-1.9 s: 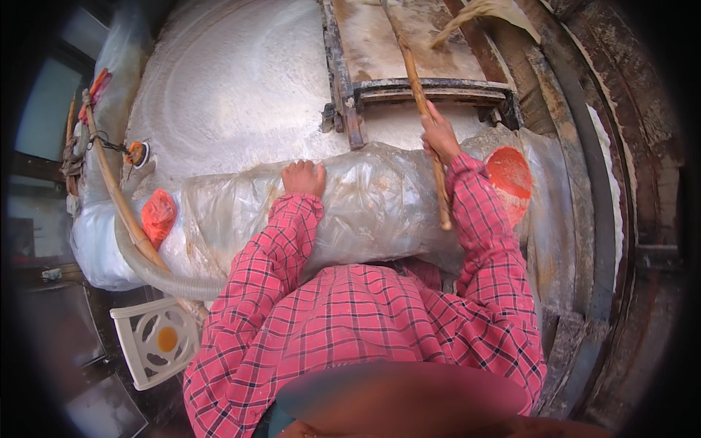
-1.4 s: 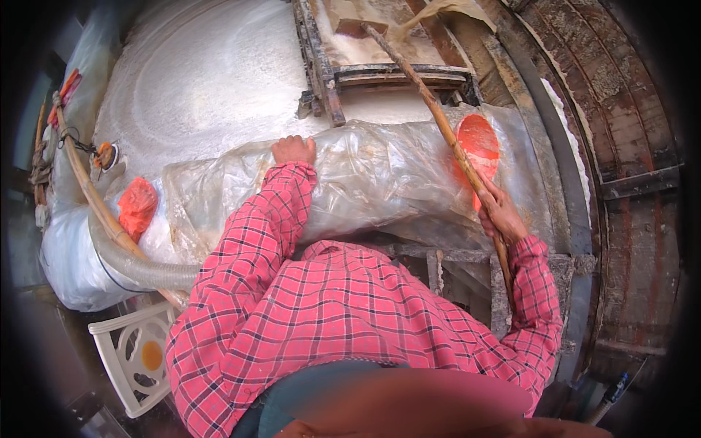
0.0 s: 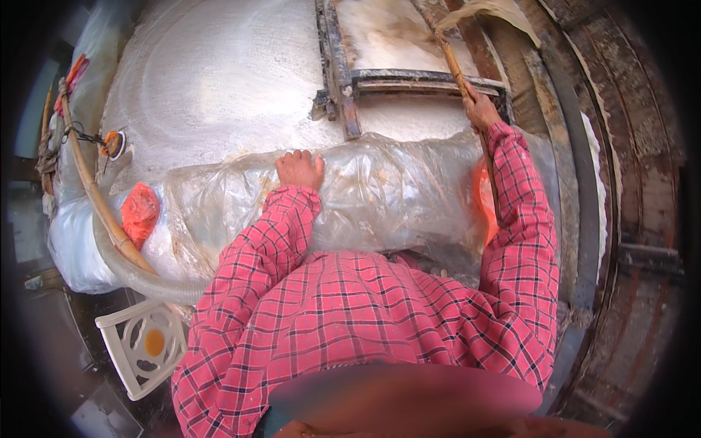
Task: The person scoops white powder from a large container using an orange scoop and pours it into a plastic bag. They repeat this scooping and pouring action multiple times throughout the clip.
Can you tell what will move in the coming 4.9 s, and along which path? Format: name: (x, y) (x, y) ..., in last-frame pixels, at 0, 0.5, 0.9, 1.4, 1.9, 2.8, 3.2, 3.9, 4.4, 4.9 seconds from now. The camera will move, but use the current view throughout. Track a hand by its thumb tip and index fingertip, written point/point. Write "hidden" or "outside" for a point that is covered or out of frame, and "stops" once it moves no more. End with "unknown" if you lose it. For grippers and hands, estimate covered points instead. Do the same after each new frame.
long-handled wooden scraper: (451, 60) (478, 170) (498, 200) (474, 113) (436, 15) (472, 177) (479, 150) (463, 31) (485, 136) (499, 178)
right hand: (467, 100)/(465, 84) (498, 239)/(501, 214) (515, 258)/(518, 233) (493, 167)/(492, 145) (442, 44)/(443, 30) (493, 266)/(499, 231) (495, 235)/(500, 205) (475, 69)/(475, 53) (504, 208)/(508, 180) (521, 267)/(527, 235)

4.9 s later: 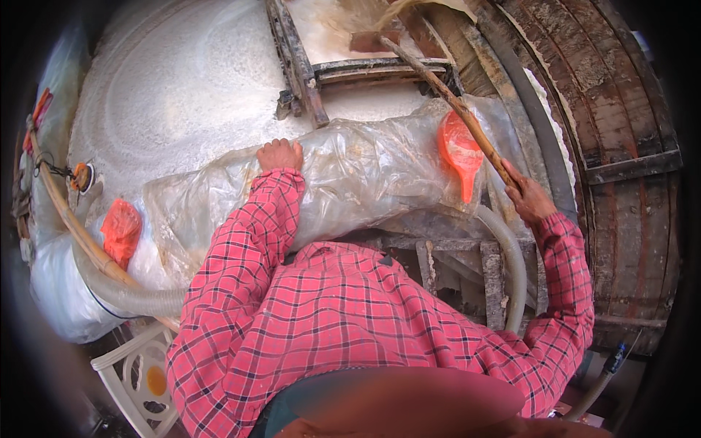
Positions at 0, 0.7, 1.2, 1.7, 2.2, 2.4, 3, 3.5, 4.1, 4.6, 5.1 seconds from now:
long-handled wooden scraper: (464, 115) (413, 21) (389, 27) (435, 110) (469, 111) (450, 78) (396, 4) (422, 52) (476, 124) (434, 62) (373, 1)
left hand: (295, 144)/(284, 149) (299, 140)/(287, 143) (298, 137)/(286, 141) (292, 145)/(282, 149) (292, 146)/(281, 151) (296, 142)/(284, 148) (301, 133)/(292, 137) (297, 140)/(286, 144) (294, 141)/(283, 147) (298, 142)/(287, 146) (302, 136)/(291, 141)
right hand: (507, 185)/(503, 157) (431, 47)/(429, 35) (406, 56)/(402, 41) (468, 167)/(463, 140) (513, 177)/(507, 150) (488, 133)/(484, 113) (407, 30)/(405, 21) (446, 86)/(441, 67) (520, 204)/(516, 181) (461, 104)/(458, 86) (382, 31)/(382, 21)

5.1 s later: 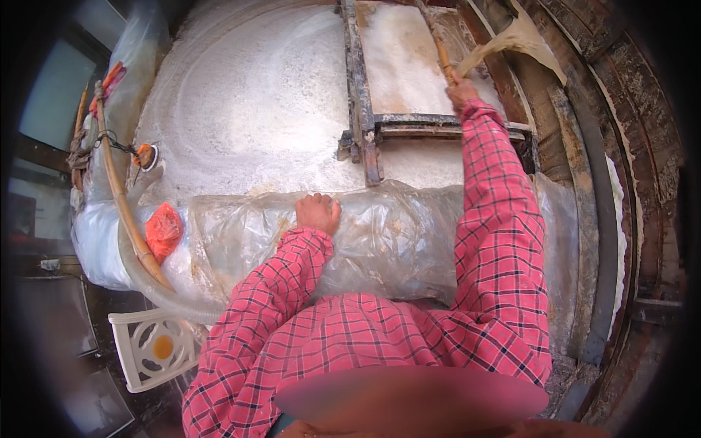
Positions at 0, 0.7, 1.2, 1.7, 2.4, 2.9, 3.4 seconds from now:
long-handled wooden scraper: (441, 50) (451, 165) (431, 211) (424, 211) (432, 197) (439, 192) (432, 194)
left hand: (336, 202)/(327, 202) (333, 209)/(322, 209) (259, 259)/(236, 190) unknown
right hand: (447, 90)/(450, 76) (471, 235)/(474, 210) (436, 295)/(445, 269) (435, 298)/(441, 278) (435, 283)/(445, 259) (439, 273)/(448, 252) (436, 273)/(448, 249)

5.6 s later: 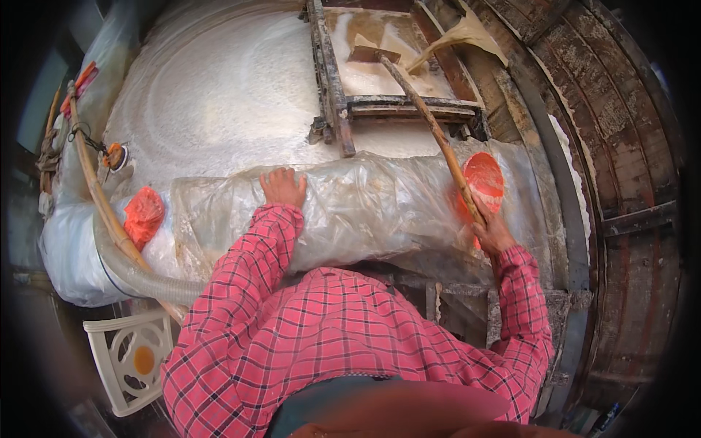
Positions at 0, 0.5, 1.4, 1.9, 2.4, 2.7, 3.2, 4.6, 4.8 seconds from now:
long-handled wooden scraper: (442, 142) (449, 91) (425, 119) (458, 162) (434, 50) (438, 60) (460, 117) (407, 62) (422, 85)
left hand: (303, 178)/(291, 173) (309, 173)/(299, 165) (309, 171)/(298, 164) (305, 173)/(294, 168) (307, 169)/(297, 161) (308, 164)/(298, 156) (303, 175)/(293, 168) stops
right hand: (473, 221)/(472, 190) (464, 145)/(463, 118) (441, 174)/(437, 146) (487, 244)/(486, 214) (443, 80)/(442, 67) (446, 91)/(446, 79) (482, 174)/(483, 153) (417, 97)/(415, 83) (439, 129)/(437, 110)

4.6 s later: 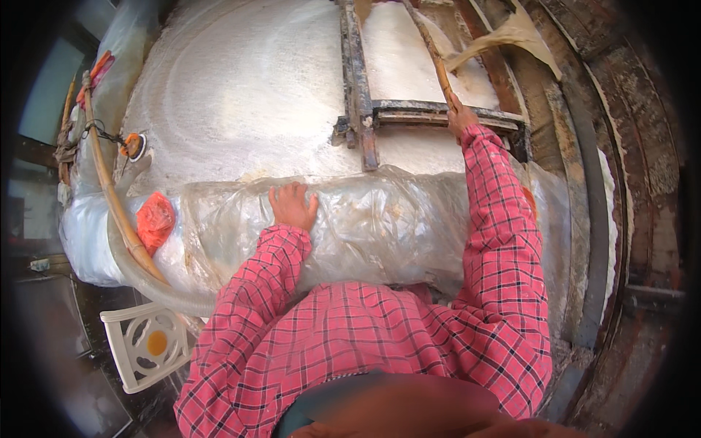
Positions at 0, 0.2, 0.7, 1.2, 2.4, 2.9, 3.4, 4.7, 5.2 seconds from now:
long-handled wooden scraper: (440, 70) (456, 104) (479, 198) (483, 146) (471, 192) (485, 147) (453, 55) (489, 167) (437, 49)
right hand: (450, 114)/(449, 95) (470, 161)/(470, 136) (494, 283)/(499, 257) (496, 219)/(499, 192) (483, 273)/(489, 241) (498, 229)/(504, 197) (460, 95)/(462, 77) (500, 266)/(510, 240) (444, 85)/(444, 67)

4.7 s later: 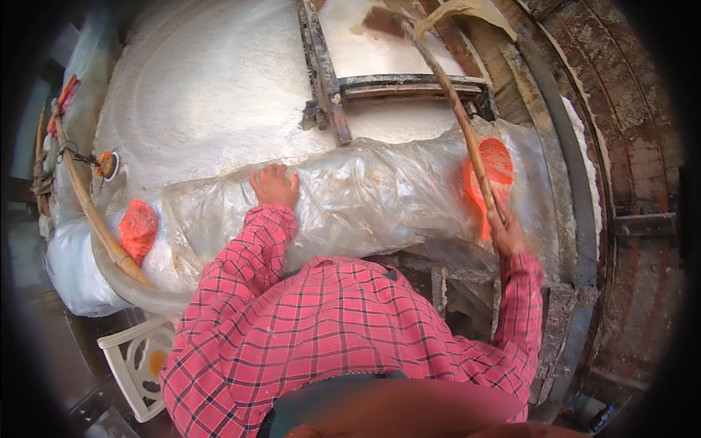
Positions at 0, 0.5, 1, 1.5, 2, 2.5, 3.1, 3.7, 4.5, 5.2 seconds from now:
long-handled wooden scraper: (462, 118) (398, 22) (421, 83) (452, 151) (447, 46) (431, 41) (476, 126) (461, 134) (393, 21) (439, 115)
right hand: (490, 210)/(494, 184) (408, 54)/(407, 38) (440, 136)/(440, 110) (482, 244)/(485, 214) (467, 94)/(467, 75) (447, 81)/(446, 64) (504, 205)/(506, 179) (492, 232)/(496, 212) (404, 57)/(407, 40) (462, 174)/(462, 144)

